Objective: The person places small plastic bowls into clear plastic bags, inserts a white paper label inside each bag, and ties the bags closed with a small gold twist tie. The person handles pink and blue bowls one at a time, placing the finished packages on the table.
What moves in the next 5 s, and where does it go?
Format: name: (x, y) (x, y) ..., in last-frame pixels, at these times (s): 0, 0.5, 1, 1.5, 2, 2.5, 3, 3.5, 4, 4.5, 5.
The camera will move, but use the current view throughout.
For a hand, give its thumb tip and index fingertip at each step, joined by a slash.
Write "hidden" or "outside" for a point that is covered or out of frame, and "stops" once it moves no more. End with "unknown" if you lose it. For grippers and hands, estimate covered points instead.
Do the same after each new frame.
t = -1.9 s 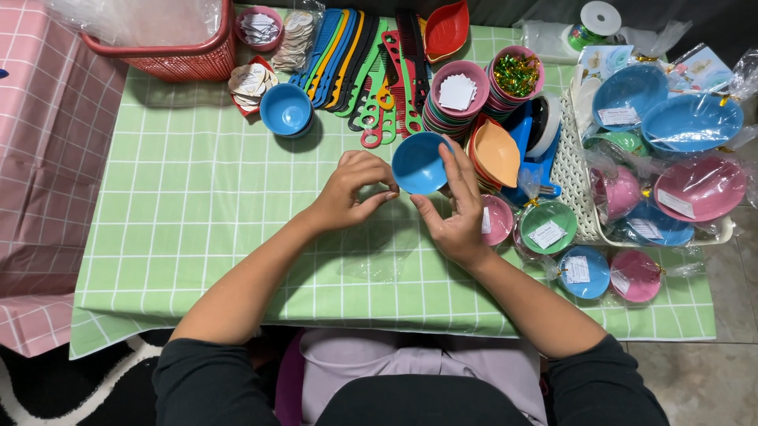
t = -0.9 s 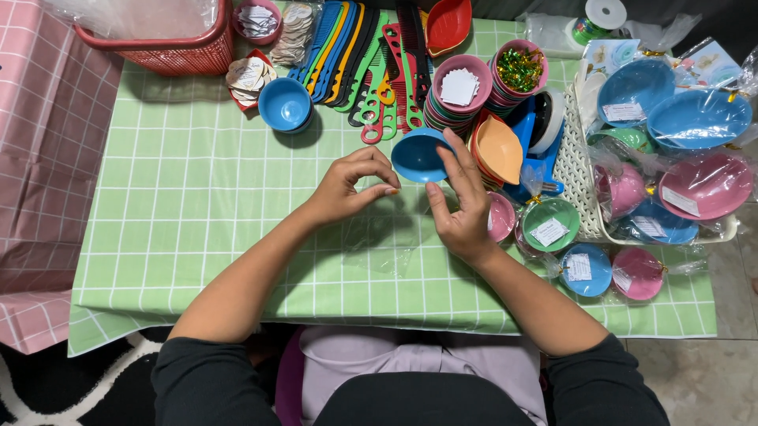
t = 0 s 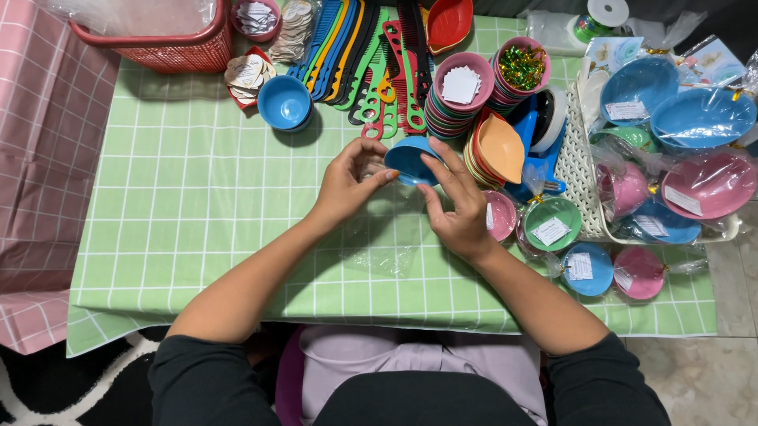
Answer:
small blue plastic bowl: (415, 161) (411, 159) (405, 162) (408, 168) (398, 160) (381, 140) (382, 142) (383, 143) (383, 143) (382, 143) (379, 137)
clear plastic bag: (390, 227) (393, 222) (394, 216) (394, 214) (386, 207) (377, 189) stops
white paper label: hidden hidden hidden hidden hidden hidden hidden hidden (460, 74) (451, 67) (405, 92)
left hand: (394, 171)/(385, 149) (395, 172)/(398, 145) (394, 168)/(394, 131) (391, 165)/(399, 128) (376, 159)/(386, 128) (361, 142)/(366, 110) (363, 148)/(368, 117) (363, 148)/(372, 121) (362, 148)/(371, 121) (362, 149)/(371, 121) (358, 144)/(365, 116)
right hand: (418, 182)/(421, 157) (425, 177)/(429, 145) (426, 178)/(425, 148) (436, 173)/(426, 146) (428, 172)/(429, 139) (476, 130)/(468, 124) (461, 88)/(465, 77) (456, 92)/(467, 80) (485, 76)/(463, 68) (455, 62)/(457, 37) (418, 90)/(398, 84)

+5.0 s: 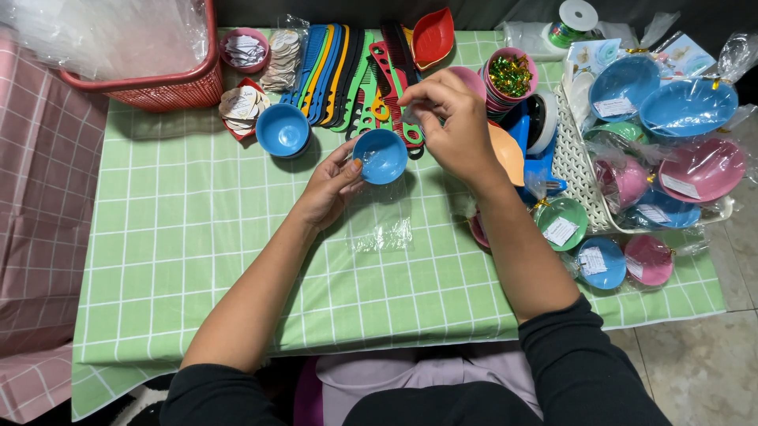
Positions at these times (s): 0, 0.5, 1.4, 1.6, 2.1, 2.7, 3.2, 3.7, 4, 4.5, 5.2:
small blue plastic bowl: (380, 156) (374, 155) (372, 149) (370, 148) (369, 162) (367, 158) (364, 168) (357, 162) (359, 171) (362, 174) (374, 171)
white paper label: (407, 111) (372, 145) (371, 150) (370, 150) (370, 159) (368, 159) (366, 170) (361, 165) (364, 178) (363, 175) (378, 168)
left hand: (361, 165)/(363, 137) (358, 164)/(358, 134) (354, 156)/(355, 131) (353, 157)/(355, 133) (352, 157)/(356, 130) (336, 152)/(341, 142) (337, 151)/(334, 152) (327, 148)/(327, 148) (333, 150)/(333, 151) (336, 148)/(336, 150) (341, 152)/(362, 139)
right hand: (419, 108)/(401, 104) (382, 139)/(380, 132) (393, 130)/(375, 116) (391, 144)/(370, 112) (379, 149)/(371, 135) (388, 148)/(369, 115) (379, 160)/(363, 132) (371, 151)/(379, 142) (371, 145)/(380, 145) (366, 147)/(373, 145) (383, 143)/(386, 140)

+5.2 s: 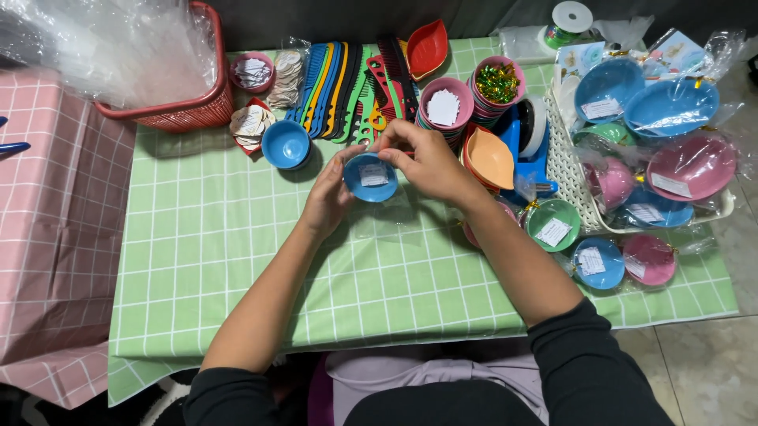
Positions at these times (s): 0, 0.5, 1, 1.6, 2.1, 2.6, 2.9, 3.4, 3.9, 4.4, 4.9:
small blue plastic bowl: (370, 178) (403, 161) (407, 177) (402, 187) (398, 194) (392, 202) (387, 211) (383, 218) (391, 205) (389, 187) (391, 181)
clear plastic bag: (378, 200) (402, 182) (408, 187) (401, 192) (397, 193) (392, 197) (388, 201) (386, 205) (392, 194) (389, 176) (389, 177)
white paper label: (373, 175) (400, 159) (403, 176) (400, 185) (395, 192) (390, 200) (383, 207) (379, 217) (389, 203) (386, 187) hidden
left hand: (340, 160)/(360, 147) (377, 143)/(388, 125) (379, 160)/(393, 145) (380, 163)/(391, 143) (384, 166)/(384, 145) (383, 162)/(377, 167) (384, 164)/(379, 167) (383, 164)/(380, 167) (394, 172)/(407, 156) (382, 166)/(386, 141) (393, 177)/(388, 166)
right hand: (375, 152)/(378, 149) (422, 138)/(411, 133) (419, 146)/(414, 157) (412, 156)/(414, 165) (401, 168)/(408, 170) (398, 172)/(404, 172) (395, 178)/(404, 177) (395, 182)/(404, 179) (413, 156)/(423, 152) (414, 153)/(423, 122) (408, 160)/(396, 163)

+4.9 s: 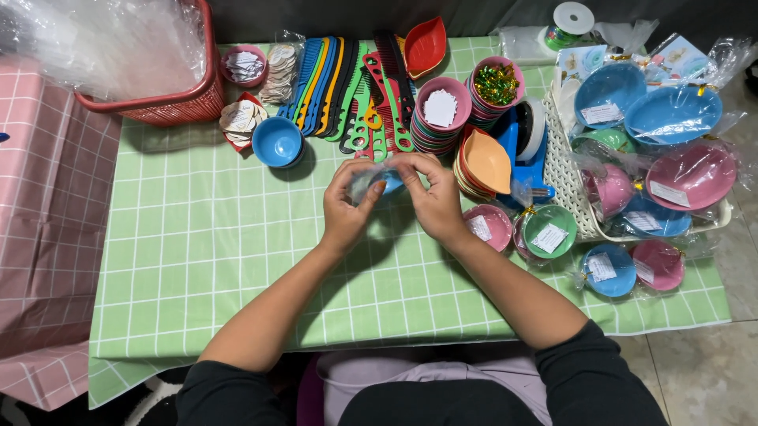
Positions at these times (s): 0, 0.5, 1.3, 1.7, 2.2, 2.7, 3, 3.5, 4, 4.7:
small blue plastic bowl: (381, 183) (379, 195) (381, 206) (384, 207) (383, 213) (377, 212) (380, 212) (381, 214) stops
clear plastic bag: (379, 180) (381, 187) (381, 197) (383, 200) (382, 206) (377, 207) (378, 205) (381, 209) stops
left hand: (383, 180)/(379, 168) (378, 175)/(377, 173) (366, 168)/(378, 170) (385, 177)/(382, 175) (387, 181)/(387, 183) (380, 179)/(383, 180) (378, 176)/(371, 165) (381, 182)/(380, 184) stops
right hand: (398, 163)/(386, 166) (398, 165)/(382, 163) (395, 168)/(377, 172) (402, 168)/(384, 176) (398, 173)/(385, 189) (388, 183)/(378, 189) (395, 179)/(380, 186) (396, 177)/(384, 189) (388, 186)/(382, 189) (392, 182)/(388, 195)

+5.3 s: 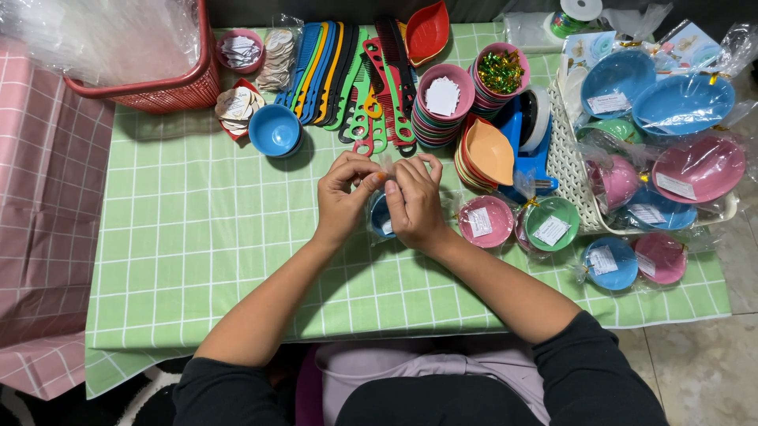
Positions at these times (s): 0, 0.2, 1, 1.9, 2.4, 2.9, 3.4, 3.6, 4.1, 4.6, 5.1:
white paper label: hidden hidden hidden (391, 232) (379, 226) (380, 227) (381, 225) (381, 222) (383, 219) (387, 232) (380, 226)
gold twist tie: hidden hidden hidden hidden hidden (515, 54) (519, 55) (507, 54) (410, 162) (397, 183) (383, 181)
left hand: (385, 171)/(383, 172) (381, 169)/(383, 165) (388, 173)/(380, 152) (387, 197)/(383, 202) (376, 186)/(387, 184) (377, 186)/(389, 184) (376, 186)/(389, 182) (376, 182)/(388, 178) (378, 175)/(384, 169) (387, 186)/(389, 187) (382, 171)/(384, 172)
right hand: (389, 180)/(389, 189) (388, 177)/(391, 187) (387, 177)/(382, 185) (378, 182)/(363, 187) (496, 86)/(490, 74) (524, 60)/(518, 48) (532, 54)/(527, 36) (518, 60)/(506, 38) (406, 156)/(396, 153) (399, 172)/(399, 174) (389, 176)/(388, 179)

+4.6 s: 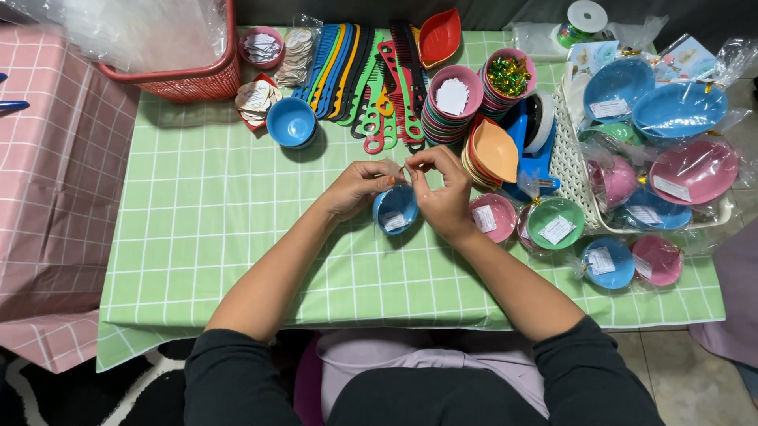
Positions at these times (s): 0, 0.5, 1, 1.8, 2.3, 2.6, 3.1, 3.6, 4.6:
small blue plastic bowl: (396, 208) (392, 199) (396, 200) (387, 210) (388, 200) (389, 196) (405, 194) (395, 189) (401, 204)
clear plastic bag: (394, 201) (390, 191) (394, 193) (388, 204) (392, 196) (392, 193) (409, 186) (401, 184) (402, 200)
white paper label: (394, 221) (389, 213) (395, 213) (386, 220) (384, 208) hidden hidden hidden hidden
gold twist tie: (407, 172) (394, 168) (395, 169) (393, 189) (395, 177) (395, 173) (406, 170) (402, 167) (411, 178)
left hand: (397, 177)/(398, 178) (393, 161)/(395, 163) (396, 166)/(397, 162) (395, 188)/(398, 147) (397, 175)/(397, 146) (395, 175)/(392, 148) (403, 170)/(408, 171) (403, 171)/(401, 162) (414, 186)/(412, 182)
right hand: (410, 161)/(410, 163) (400, 165)/(400, 167) (403, 164)/(401, 165) (389, 193)/(397, 167) (397, 183)/(397, 176) (400, 182)/(400, 181) (409, 171)/(411, 164) (405, 170)/(407, 161) (410, 161)/(410, 166)

